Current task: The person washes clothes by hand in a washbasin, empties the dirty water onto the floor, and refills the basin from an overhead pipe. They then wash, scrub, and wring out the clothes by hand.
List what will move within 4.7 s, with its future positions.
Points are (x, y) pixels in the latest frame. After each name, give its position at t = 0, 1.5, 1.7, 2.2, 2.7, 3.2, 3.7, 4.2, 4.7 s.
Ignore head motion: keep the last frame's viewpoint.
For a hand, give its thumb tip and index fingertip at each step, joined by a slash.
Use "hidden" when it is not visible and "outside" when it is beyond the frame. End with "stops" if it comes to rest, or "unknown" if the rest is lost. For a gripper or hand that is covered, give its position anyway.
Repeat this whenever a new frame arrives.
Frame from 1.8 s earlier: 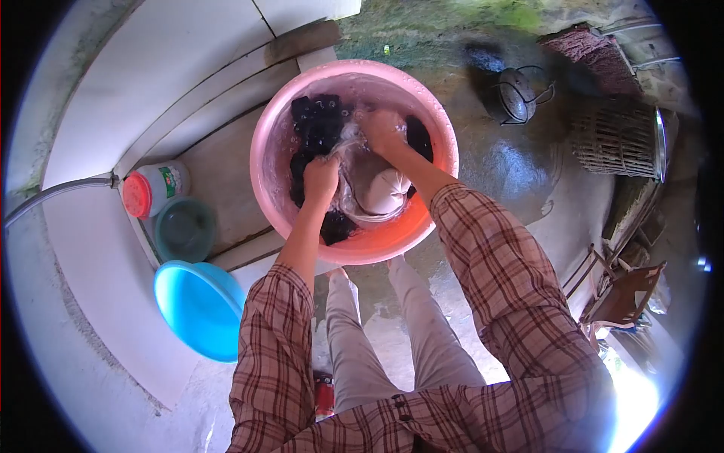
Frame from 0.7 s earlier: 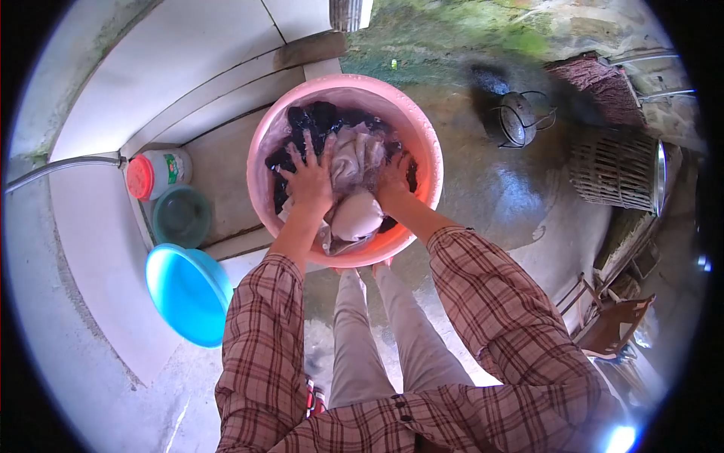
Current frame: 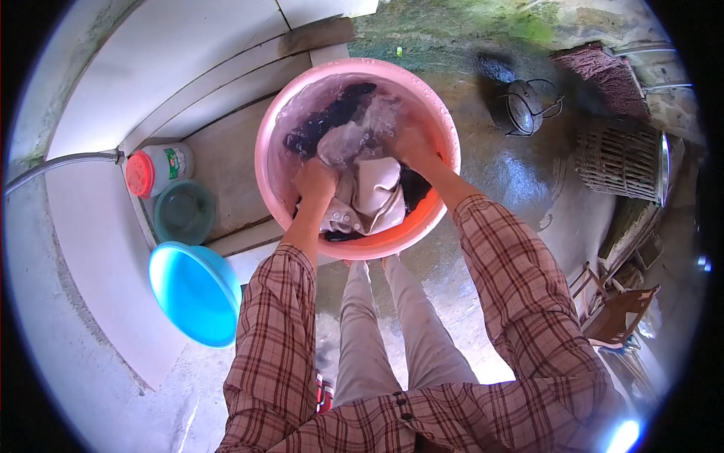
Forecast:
pale pink satin shirt: (368, 195) (368, 184) (368, 190) (368, 196) (365, 189) (378, 187) (375, 198) (381, 203) (381, 203)
small light grey cloth: hidden hidden hidden hidden (379, 127) (343, 115) (361, 113) (365, 121) (334, 175)
black garment: (328, 122) (366, 96) stops
left hand: (330, 167)/(322, 168) (360, 199)/(342, 155) (350, 189)/(335, 158) (340, 177)/(327, 172) (346, 206)/(337, 205) (359, 214)/(344, 218) (357, 205)/(344, 206) (333, 194)/(310, 180) (306, 134)/(346, 126)
right hand: (382, 136)/(397, 129) (375, 171)/(371, 137) (367, 168)/(371, 132) (370, 150)/(375, 125) (383, 133)/(384, 121) (364, 119)/(364, 88) (366, 157)/(363, 143) (371, 149)/(366, 135) (333, 239)/(325, 219)

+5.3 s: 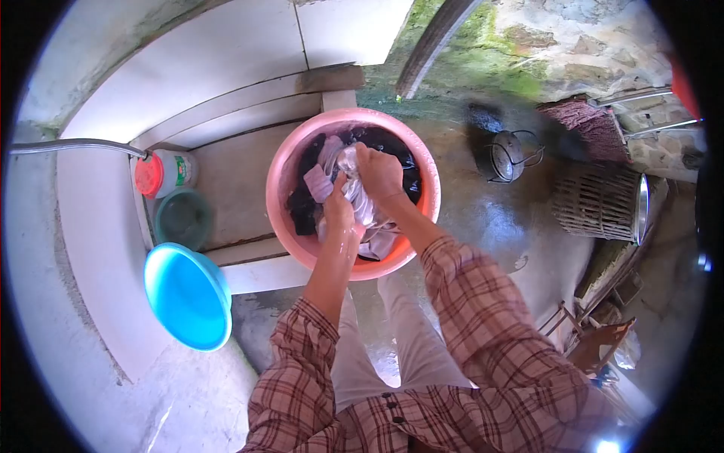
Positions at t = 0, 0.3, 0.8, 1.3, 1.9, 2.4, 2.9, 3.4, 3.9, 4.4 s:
small light grey cloth: (354, 187) (346, 179) (338, 181) (331, 198) (355, 194) (358, 204) (368, 216) (351, 208) (334, 208) (179, 302)
lilac bra: (324, 170) (324, 170) (324, 170) (324, 170) (324, 170) (324, 170) (324, 170) (324, 170) (324, 170) (322, 185)
left hand: (336, 173)/(352, 171) (323, 175)/(326, 173) (317, 173)/(342, 172) (318, 180)/(338, 183) (318, 178)/(351, 179) (374, 213)/(379, 204) (358, 221)/(385, 203) (380, 219)/(377, 223) (351, 218)/(330, 207) (191, 294)/(174, 291)
right hand: (357, 152)/(362, 168) (366, 172)/(364, 156) (346, 188)/(340, 179) (318, 229)/(319, 215) (368, 158)/(356, 163) (359, 171)/(348, 175) (400, 181)/(351, 167) (333, 193)/(326, 197) (331, 188)/(334, 174) (335, 204)/(333, 186)

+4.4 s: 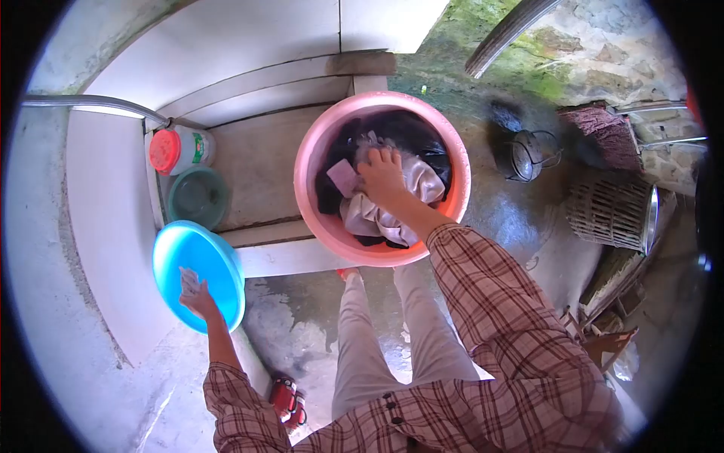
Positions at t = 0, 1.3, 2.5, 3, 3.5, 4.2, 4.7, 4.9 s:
small light grey cloth: (190, 283) (215, 273) stops
lilac bra: (356, 165) (380, 159) (348, 187) (360, 175) (371, 159) (359, 175) (361, 218) (372, 216)
left hand: (204, 275)/(186, 271) (352, 170)/(346, 173) (329, 154)/(353, 145) (342, 156)/(354, 152) (365, 184)/(351, 150) (352, 183)/(339, 180) (335, 171)/(372, 177) (340, 179)/(381, 178)
right hand: (366, 188)/(365, 168) (391, 167)/(406, 140) (356, 238)/(353, 216) (371, 160)/(373, 159) (383, 192)/(378, 157) (385, 179)/(386, 166) (397, 254)/(380, 234) (394, 212)/(390, 194)

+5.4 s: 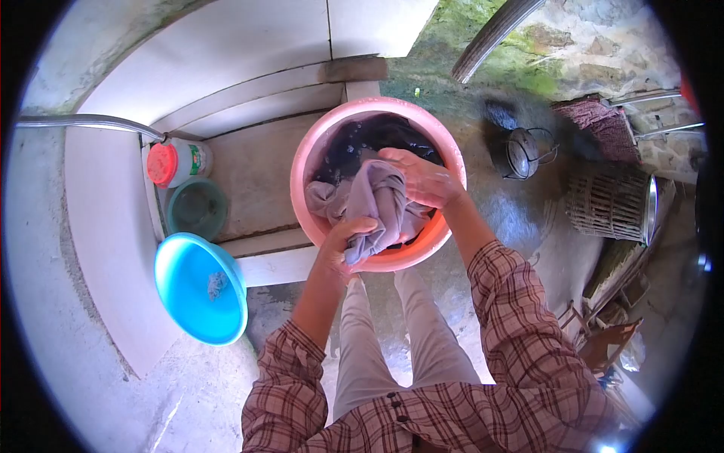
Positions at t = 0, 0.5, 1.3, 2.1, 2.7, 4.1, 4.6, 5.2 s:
pale pink satin shirt: (331, 200) (331, 200) (331, 200) (348, 215) (355, 197) (392, 173) (366, 172) (376, 175)
lilac bra: (377, 206) (384, 209) (374, 201) (265, 222) (218, 302) stops
left hand: (371, 221)/(387, 197) (366, 218)/(408, 191) (396, 213)/(389, 207) (288, 245)/(279, 241) (207, 304)/(189, 313) (359, 210)/(354, 177) (374, 203)/(361, 176) (356, 194)/(354, 187)
right hand: (409, 167)/(383, 154) (429, 178)/(394, 178) (352, 181)/(356, 179) (376, 191)/(382, 171) (362, 215)/(372, 197) (399, 206)/(390, 176) (392, 203)/(384, 192) (399, 186)/(392, 175)

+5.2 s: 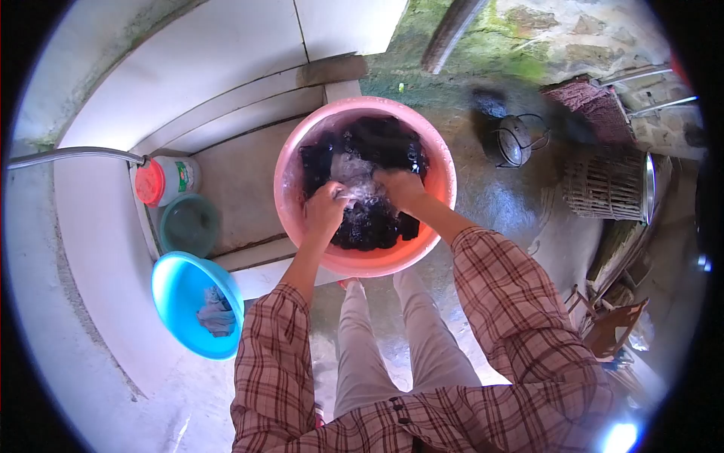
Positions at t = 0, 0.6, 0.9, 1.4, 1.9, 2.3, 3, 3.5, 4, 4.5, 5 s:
pale pink satin shirt: (354, 181) (383, 198) (377, 201) (371, 220) (349, 204) (397, 211) (308, 207) (374, 196) (338, 225) (372, 211) (366, 201)
left hand: (343, 199)/(340, 192) (283, 200)/(274, 195) (272, 195)/(267, 193) (330, 203)/(326, 189) (318, 218)/(315, 210) (369, 244)/(336, 215) (237, 255)/(242, 211) (182, 261)/(178, 222) (233, 237)/(245, 204) (264, 241)/(268, 212) (341, 246)/(338, 198)
right hand: (387, 187)/(379, 176) (464, 137)/(444, 145) (471, 160)/(465, 152) (379, 182)/(368, 154) (414, 192)/(419, 182) (435, 183)/(418, 175) (388, 198)/(390, 185) (488, 127)/(482, 126) (372, 211)/(372, 184) (450, 182)/(449, 173) (410, 204)/(415, 176)

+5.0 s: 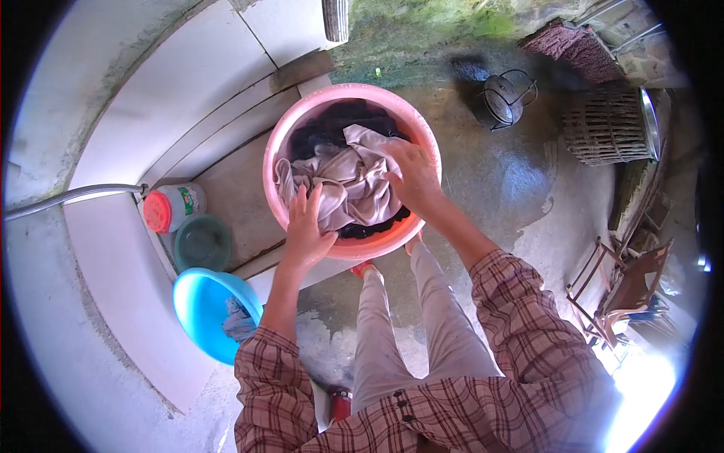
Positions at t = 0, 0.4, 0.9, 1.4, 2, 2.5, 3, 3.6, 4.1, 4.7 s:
pale pink satin shirt: (345, 183) (337, 177) (339, 186) (356, 185) (358, 167) (347, 198) (342, 203) (319, 181) hidden (349, 165)
left hand: (332, 231)/(317, 186) (354, 209)/(330, 177) (354, 205)/(344, 194) (347, 184)/(334, 157) (329, 184)/(320, 170) (365, 171)/(372, 150) (352, 211)/(358, 197) (201, 194)/(208, 197) unknown
right hand: (390, 178)/(388, 149) (364, 186)/(372, 147) (366, 187)/(372, 175) (354, 155)/(367, 155) (418, 136)/(404, 136) (376, 229)/(352, 193) (372, 278)/(349, 261) (443, 155)/(433, 106) unknown

